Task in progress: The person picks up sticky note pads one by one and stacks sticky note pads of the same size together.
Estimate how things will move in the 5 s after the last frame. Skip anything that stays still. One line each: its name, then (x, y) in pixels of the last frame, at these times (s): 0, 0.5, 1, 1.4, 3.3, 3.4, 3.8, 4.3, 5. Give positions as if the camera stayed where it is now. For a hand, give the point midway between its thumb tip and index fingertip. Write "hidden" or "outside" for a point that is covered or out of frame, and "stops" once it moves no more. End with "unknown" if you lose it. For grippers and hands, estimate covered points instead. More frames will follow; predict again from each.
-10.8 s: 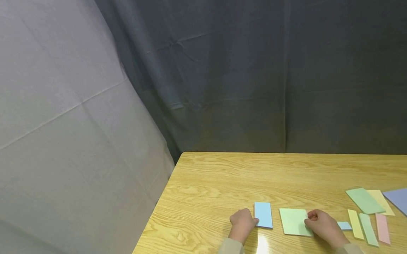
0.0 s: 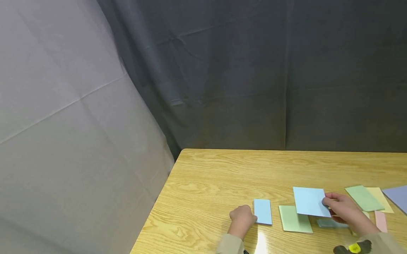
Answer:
blue square sticky note pad: (312, 202) (303, 201) (293, 203) (285, 204) hidden (296, 217) hidden hidden (295, 219)
right hand: (325, 197) (317, 197) (307, 198) (299, 199) unknown

